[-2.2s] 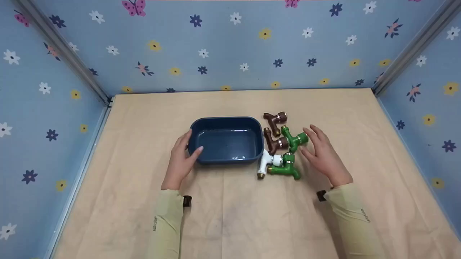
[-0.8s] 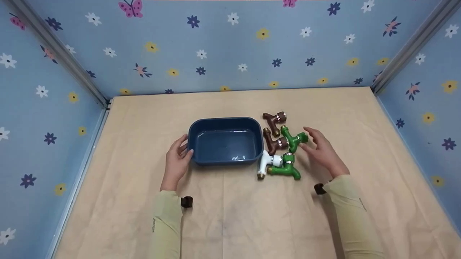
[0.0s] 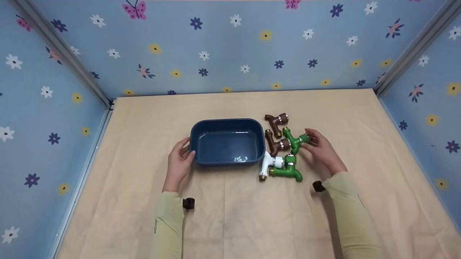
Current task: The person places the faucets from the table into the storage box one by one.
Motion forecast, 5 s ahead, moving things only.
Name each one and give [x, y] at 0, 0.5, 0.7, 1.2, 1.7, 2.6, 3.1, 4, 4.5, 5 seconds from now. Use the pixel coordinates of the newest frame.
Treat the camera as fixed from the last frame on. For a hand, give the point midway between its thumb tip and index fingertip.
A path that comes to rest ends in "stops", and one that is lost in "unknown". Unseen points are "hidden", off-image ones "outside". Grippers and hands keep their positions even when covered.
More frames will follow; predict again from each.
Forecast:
green faucet: [295, 142] [295, 143] [296, 143] [297, 144] [296, 144] [303, 142] [291, 139] [259, 138] [246, 140] [239, 143]
right hand: [297, 133] [299, 134] [300, 134] [300, 135] [301, 136] [308, 135] [296, 132] [264, 131] [250, 132] [241, 136]

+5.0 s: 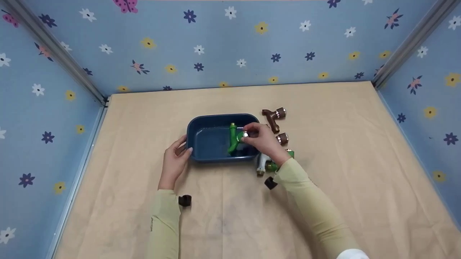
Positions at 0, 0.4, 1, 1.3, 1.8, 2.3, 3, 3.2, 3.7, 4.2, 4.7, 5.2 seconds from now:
green faucet: [236, 139] [227, 141] [225, 143] [223, 144] [220, 144] [214, 145] stops
right hand: [237, 131] [229, 133] [226, 135] [223, 135] [223, 136] [220, 137] [218, 137] [220, 135] [227, 133] [241, 131] [255, 132] [274, 132]

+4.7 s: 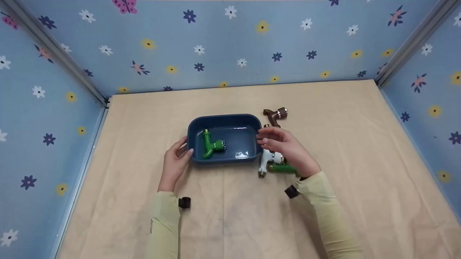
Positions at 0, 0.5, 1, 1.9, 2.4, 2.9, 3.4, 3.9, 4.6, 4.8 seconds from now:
right hand: [256, 133] [275, 132] [285, 135] [289, 143] [284, 146] [282, 150] [282, 151] [283, 152] [286, 157] [287, 159]

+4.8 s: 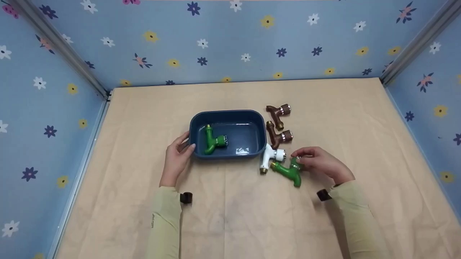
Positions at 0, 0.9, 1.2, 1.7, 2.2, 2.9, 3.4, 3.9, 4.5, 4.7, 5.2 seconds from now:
green faucet: [290, 172] [293, 174] [291, 167] [287, 161] [281, 155] [266, 144] [255, 140] [247, 139] [240, 139] [239, 139] [235, 140]
right hand: [289, 156] [294, 159] [294, 153] [291, 148] [286, 144] [270, 135] [260, 131] [252, 130] [244, 129] [242, 129] [238, 130]

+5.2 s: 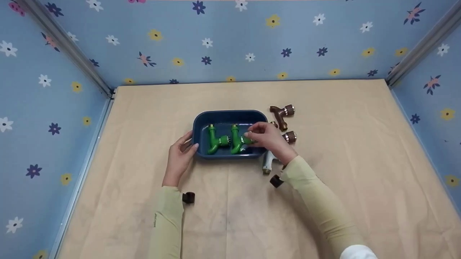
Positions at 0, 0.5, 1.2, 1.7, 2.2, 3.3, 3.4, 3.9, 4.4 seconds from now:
right hand: [241, 130] [238, 131] [234, 131] [234, 131] [237, 126] [239, 123] [241, 122] [248, 121] [255, 124]

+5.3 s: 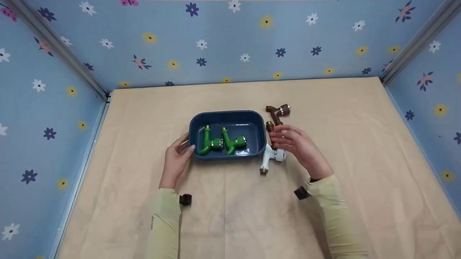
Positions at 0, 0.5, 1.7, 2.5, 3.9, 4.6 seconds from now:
right hand: [273, 127] [279, 134] [279, 143] [274, 150] stops

